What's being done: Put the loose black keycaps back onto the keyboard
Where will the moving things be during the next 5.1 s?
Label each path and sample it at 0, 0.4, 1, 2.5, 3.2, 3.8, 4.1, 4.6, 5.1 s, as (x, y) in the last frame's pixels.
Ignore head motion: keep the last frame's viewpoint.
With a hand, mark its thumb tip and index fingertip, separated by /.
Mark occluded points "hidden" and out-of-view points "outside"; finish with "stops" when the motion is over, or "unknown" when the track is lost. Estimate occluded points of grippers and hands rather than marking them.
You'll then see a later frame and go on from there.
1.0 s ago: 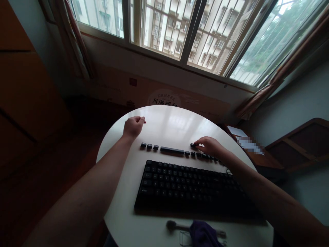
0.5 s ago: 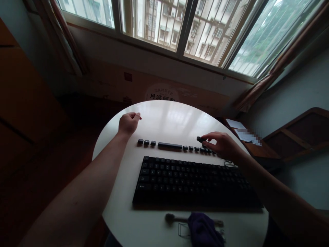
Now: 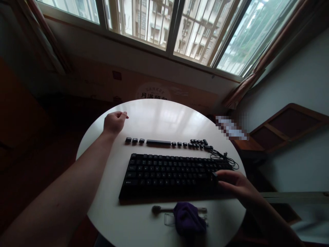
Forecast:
wide black keycap: (213, 177) (214, 179) (204, 180) hidden hidden (201, 180) stops
right hand: (216, 183)/(211, 177) (217, 184)/(208, 179) (211, 184)/(204, 180) (205, 202)/(193, 186) (196, 205)/(190, 186) (211, 171)/(203, 163) (200, 138)/(196, 136) (193, 141)/(190, 140) (197, 140)/(195, 139)

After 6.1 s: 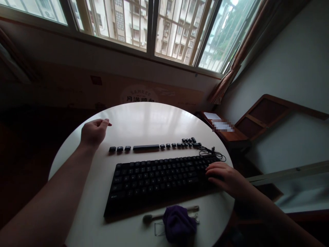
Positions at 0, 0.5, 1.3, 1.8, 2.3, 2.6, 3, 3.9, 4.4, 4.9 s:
small black keycap: hidden hidden (183, 140) (182, 140) (208, 154) (222, 169) (220, 172) hidden hidden hidden
right hand: (210, 178)/(206, 176) (206, 177)/(207, 182) (190, 137)/(188, 137) (183, 140)/(181, 140) (211, 157)/(207, 155) (225, 172)/(219, 169) (223, 176)/(217, 173) (237, 185)/(216, 168) (234, 183)/(214, 177) (199, 140)/(194, 139)

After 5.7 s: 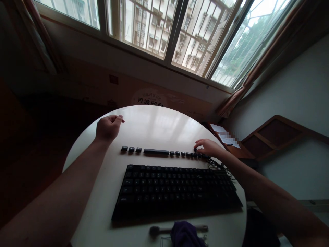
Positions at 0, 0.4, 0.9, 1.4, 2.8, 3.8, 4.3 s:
small black keycap: (195, 149) (216, 161) (234, 189) (230, 189) hidden hidden hidden
right hand: (198, 150)/(194, 149) (219, 164)/(214, 161) (236, 193)/(229, 188) (236, 195)/(228, 191) (224, 202)/(226, 181) (224, 202)/(220, 181) (210, 150)/(206, 147)

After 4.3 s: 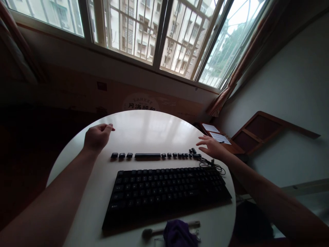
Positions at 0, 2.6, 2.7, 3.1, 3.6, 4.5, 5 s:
small black keycap: (191, 150) (223, 184) hidden hidden hidden hidden hidden
right hand: (200, 149)/(196, 147) (227, 204)/(221, 184) (228, 207)/(224, 185) (233, 204)/(225, 185) (232, 199)/(224, 186) (193, 149)/(194, 147) (190, 144)/(192, 144)

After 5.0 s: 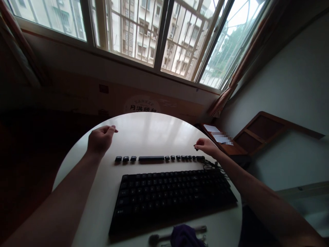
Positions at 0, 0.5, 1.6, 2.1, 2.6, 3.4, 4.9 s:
long black keycap: (196, 148) (239, 188) (233, 191) (232, 195) hidden hidden hidden
black modifier keycap: (118, 160) (118, 160) (118, 160) (118, 160) (118, 160) (118, 160) (111, 229)
left hand: (114, 128)/(116, 133) (115, 128)/(116, 130) (116, 130)/(116, 131) (115, 130)/(114, 131) (113, 131)/(114, 133) (118, 152)/(117, 153) (107, 241)/(115, 226)
right hand: (193, 146)/(195, 146) (241, 186)/(242, 187) (234, 190)/(234, 193) (235, 201)/(232, 190) (237, 206)/(233, 190) (239, 215)/(236, 199) unknown

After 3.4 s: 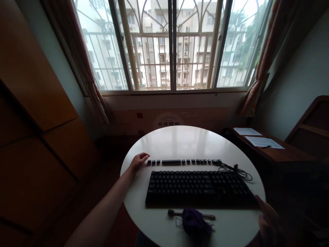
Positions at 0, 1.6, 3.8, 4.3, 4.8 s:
black modifier keycap: (149, 163) (148, 199) hidden hidden hidden
left hand: (149, 156)/(150, 157) (146, 201)/(149, 195) (151, 161)/(152, 160) (155, 162)/(155, 159) (154, 162)/(154, 161)

